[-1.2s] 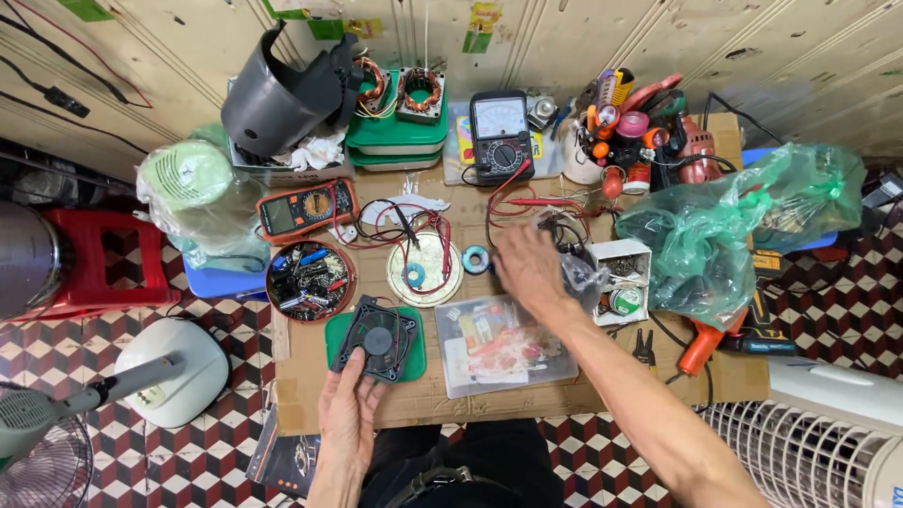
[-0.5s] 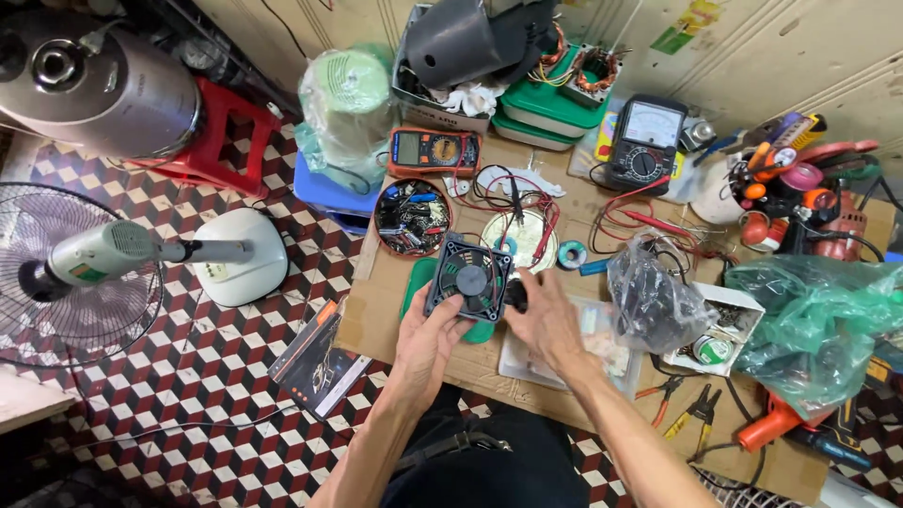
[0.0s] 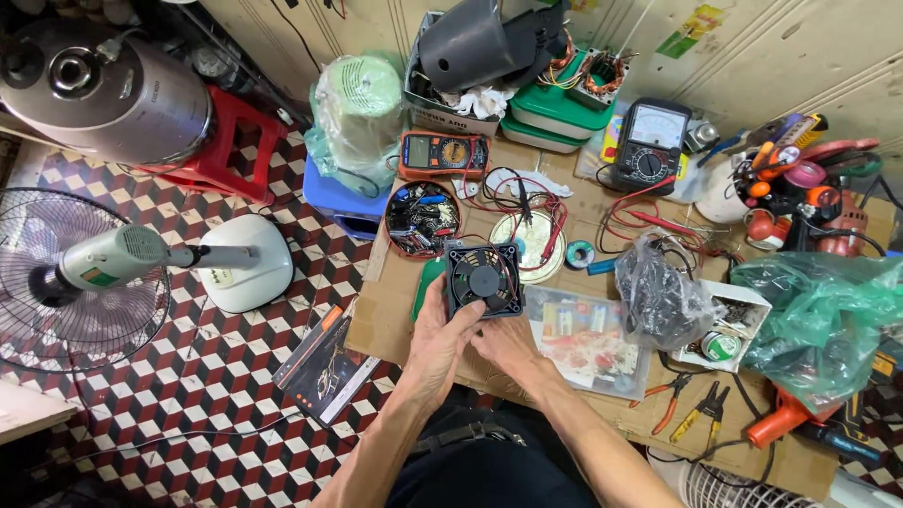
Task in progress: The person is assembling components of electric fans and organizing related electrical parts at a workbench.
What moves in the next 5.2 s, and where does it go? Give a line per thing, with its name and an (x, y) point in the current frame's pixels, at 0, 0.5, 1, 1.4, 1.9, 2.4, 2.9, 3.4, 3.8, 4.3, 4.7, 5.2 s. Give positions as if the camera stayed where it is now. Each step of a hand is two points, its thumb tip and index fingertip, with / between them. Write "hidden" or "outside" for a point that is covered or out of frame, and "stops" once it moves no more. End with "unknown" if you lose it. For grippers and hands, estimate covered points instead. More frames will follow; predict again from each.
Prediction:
black square computer fan: (483, 279) (534, 301) (535, 276) (536, 276) (543, 274) (546, 275) (552, 284) (554, 287) (560, 287) (579, 291) (612, 301) (603, 314)
left hand: (477, 306)/(457, 265) (519, 308)/(512, 274) (515, 287)/(515, 259) (519, 293)/(519, 262) (522, 290)/(525, 269) (525, 290)/(526, 267) (531, 296)/(537, 274) (537, 298)/(537, 269) (540, 297)/(536, 270) (545, 290)/(549, 267) (600, 353)/(617, 309) (595, 374)/(572, 265)
right hand: (474, 331)/(475, 320) (557, 269)/(554, 264) (657, 311)/(648, 306) (665, 319)/(656, 313) (683, 329)/(672, 325) (658, 350)/(642, 347) (656, 340)/(643, 341) (636, 336)/(621, 328) (739, 380)/(801, 364) (596, 342)/(599, 311) (667, 335)/(625, 301) (658, 327)/(639, 303)

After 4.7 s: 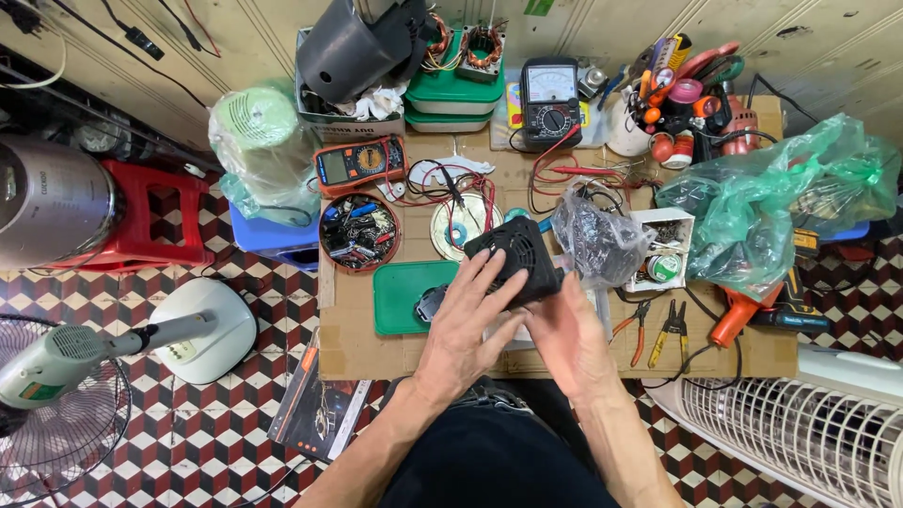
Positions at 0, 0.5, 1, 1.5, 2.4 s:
black square computer fan: (512, 262) (516, 277) (510, 278) (322, 313) (441, 283)
small black headlamp with copper rim: (430, 303) (430, 303) (430, 303) (386, 320) (559, 304)
left hand: (516, 314)/(514, 269) (519, 336)/(468, 239) (504, 327)/(441, 247) (292, 312)/(325, 295) (388, 267)/(445, 259)
right hand: (567, 280)/(528, 259) (565, 274)/(545, 257) (552, 278)/(523, 264) (395, 342)/(388, 303) (579, 311)/(569, 287)

